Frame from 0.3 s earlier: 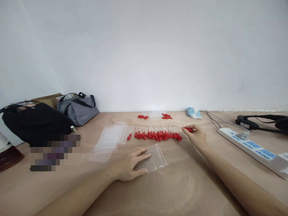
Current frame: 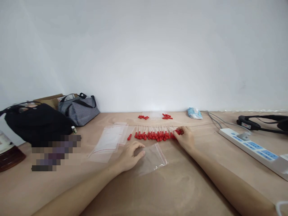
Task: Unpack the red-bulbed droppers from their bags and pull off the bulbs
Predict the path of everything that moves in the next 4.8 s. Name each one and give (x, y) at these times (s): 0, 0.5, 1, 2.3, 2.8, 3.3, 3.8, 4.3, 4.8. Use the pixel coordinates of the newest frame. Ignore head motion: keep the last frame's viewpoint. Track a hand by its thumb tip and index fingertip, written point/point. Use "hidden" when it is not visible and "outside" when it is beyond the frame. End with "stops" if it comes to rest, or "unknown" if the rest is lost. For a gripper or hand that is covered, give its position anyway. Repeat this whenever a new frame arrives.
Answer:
clear zip bag: (152, 160) (149, 165) (115, 135) (117, 137) stops
left hand: (144, 151)/(145, 149) (146, 156)/(144, 156) (114, 131)/(108, 131) (158, 138)/(156, 134) (150, 132)/(151, 133) (146, 152)/(148, 153) (150, 154)/(153, 149) (147, 155)/(152, 156) (147, 156)/(152, 157)
right hand: (174, 131)/(176, 131) (181, 127)/(181, 132) (182, 129)/(182, 132) (161, 166)/(155, 153) (162, 161)/(157, 154) (157, 153)/(154, 147) (156, 153)/(152, 149) (157, 154)/(155, 155) (158, 156)/(155, 155)

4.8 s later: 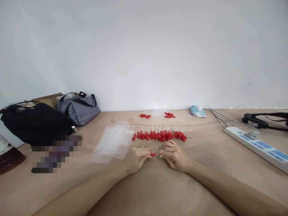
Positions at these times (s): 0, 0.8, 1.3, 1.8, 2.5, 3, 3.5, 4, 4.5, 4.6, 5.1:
red dropper bulb: (153, 155) (142, 146) (145, 145) stops
red dropper bulb: (134, 137) (134, 137) (134, 137) (136, 137) (150, 148) (156, 154) (155, 158) (143, 146) (136, 143) (136, 143) (140, 143)
clear glass dropper tube: (158, 155) (160, 144) (161, 145) (161, 150) stops
clear glass dropper tube: hidden hidden hidden hidden (158, 143) (162, 153) (160, 157) (166, 149) (163, 144) (162, 144) (158, 145)
left hand: (150, 156)/(155, 158) (144, 147)/(146, 145) (131, 142)/(131, 134) (136, 137)/(133, 137) (145, 148)/(145, 150) (156, 156)/(157, 151) (154, 159)/(156, 160) (142, 146)/(145, 143) (138, 141)/(138, 141) (139, 141)/(139, 141) (141, 145)/(141, 143)
right hand: (161, 156)/(158, 155) (166, 149)/(158, 143) (158, 151)/(156, 151) (163, 151)/(161, 148) (165, 152)/(162, 139) (162, 154)/(158, 152) (162, 157)/(156, 156) (167, 150)/(163, 146) (167, 148)/(161, 149) (166, 150)/(160, 151) (159, 153)/(155, 151)

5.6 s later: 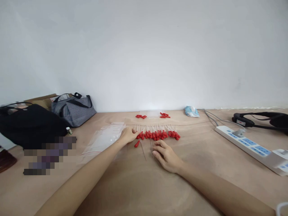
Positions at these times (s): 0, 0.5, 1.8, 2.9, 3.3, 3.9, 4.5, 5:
red dropper bulb: (136, 136) (138, 142) (148, 156) (132, 142) hidden hidden hidden hidden
red dropper bulb: hidden hidden hidden hidden (134, 136) (139, 141) (148, 153) (149, 156)
clear glass dropper tube: hidden (150, 138) (154, 156) (156, 143) hidden hidden hidden hidden
clear glass dropper tube: hidden hidden hidden hidden hidden (146, 136) (156, 153) (154, 156)
left hand: (139, 132)/(136, 136) (136, 142)/(135, 144) (147, 157)/(148, 158) (134, 142)/(132, 141) (140, 135)/(138, 136) (138, 143)/(137, 144) (149, 157)/(150, 152) (149, 157)/(150, 157)
right hand: (155, 153)/(151, 153) (159, 147)/(158, 137) (156, 157)/(153, 158) (159, 146)/(155, 147) (153, 146)/(150, 147) (161, 148)/(159, 135) (156, 155)/(153, 153) (157, 156)/(154, 156)

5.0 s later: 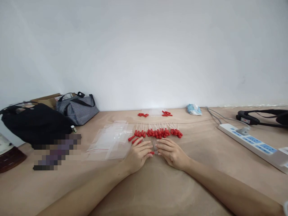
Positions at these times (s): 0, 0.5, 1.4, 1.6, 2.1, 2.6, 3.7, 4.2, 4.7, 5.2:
red dropper bulb: (152, 153) (151, 153) (133, 140) (135, 140) (134, 140) hidden hidden hidden hidden hidden
red dropper bulb: hidden hidden hidden hidden (137, 133) (135, 130) (150, 152) (151, 153) (151, 153) (133, 135)
clear glass dropper tube: (157, 153) (157, 153) (161, 142) (157, 144) hidden hidden hidden hidden hidden hidden
clear glass dropper tube: hidden hidden hidden hidden hidden hidden (155, 151) (156, 153) (156, 153) (161, 142)
left hand: (152, 154)/(152, 154) (147, 152)/(149, 155) (135, 141)/(133, 139) (135, 141)/(134, 139) (136, 129)/(134, 133) (136, 129)/(135, 130) (151, 152)/(154, 149) (151, 154)/(153, 153) (149, 153)/(152, 155) (132, 137)/(136, 133)
right hand: (160, 154)/(156, 153) (163, 153)/(158, 153) (164, 145)/(160, 147) (157, 148)/(155, 148) (162, 144)/(161, 148) (166, 141)/(163, 134) (156, 155)/(153, 150) (158, 154)/(157, 153) (159, 154)/(157, 154) (164, 144)/(159, 142)

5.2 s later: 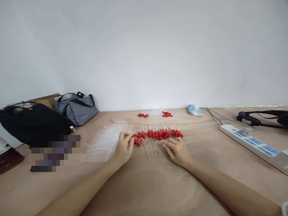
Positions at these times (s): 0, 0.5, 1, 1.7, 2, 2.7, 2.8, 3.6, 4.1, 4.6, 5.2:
red dropper bulb: (134, 136) (131, 140) (130, 141) hidden hidden hidden hidden hidden hidden hidden hidden
red dropper bulb: hidden hidden hidden hidden hidden (140, 136) (146, 143) (151, 154) (152, 157) (132, 135) (128, 141)
clear glass dropper tube: hidden hidden hidden hidden hidden (147, 132) (155, 135) (157, 154) (157, 156) (165, 140) (158, 142)
left hand: (133, 138)/(136, 134) (130, 137)/(129, 136) (130, 138)/(129, 138) (145, 138)/(143, 139) (156, 131)/(150, 134) (144, 134)/(142, 142) (143, 142)/(141, 147) (152, 156)/(155, 154) (151, 156)/(153, 159) (131, 137)/(134, 133) (128, 137)/(128, 140)
right hand: (165, 146)/(160, 143) (166, 146)/(162, 147) (156, 151)/(157, 144) (159, 164)/(156, 149) (157, 158)/(156, 147) (164, 145)/(163, 135) (162, 147)/(162, 134) (160, 156)/(154, 153) (162, 157)/(157, 158) (169, 146)/(163, 141) (158, 148)/(155, 149)

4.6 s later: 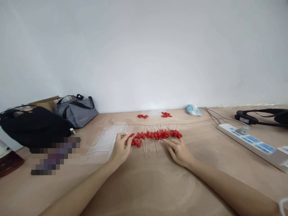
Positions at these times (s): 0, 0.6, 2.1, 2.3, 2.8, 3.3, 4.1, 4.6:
red dropper bulb: (131, 136) (127, 142) hidden hidden hidden hidden hidden hidden
red dropper bulb: hidden hidden (137, 141) (141, 148) (146, 154) (150, 155) (127, 137) (127, 142)
clear glass dropper tube: (164, 140) (157, 143) hidden hidden hidden hidden hidden hidden
clear glass dropper tube: hidden hidden (146, 132) (150, 136) (156, 151) (156, 154) (167, 142) (161, 146)
left hand: (131, 138)/(134, 134) (128, 138)/(128, 141) (143, 139)/(139, 142) (141, 149)/(138, 151) (146, 155)/(143, 156) (152, 156)/(154, 154) (127, 138)/(129, 134) (127, 138)/(125, 139)
right hand: (169, 146)/(162, 141) (158, 148)/(155, 149) (157, 158)/(163, 155) (158, 154)/(163, 153) (158, 157)/(157, 147) (160, 156)/(155, 154) (170, 146)/(165, 143) (159, 146)/(158, 145)

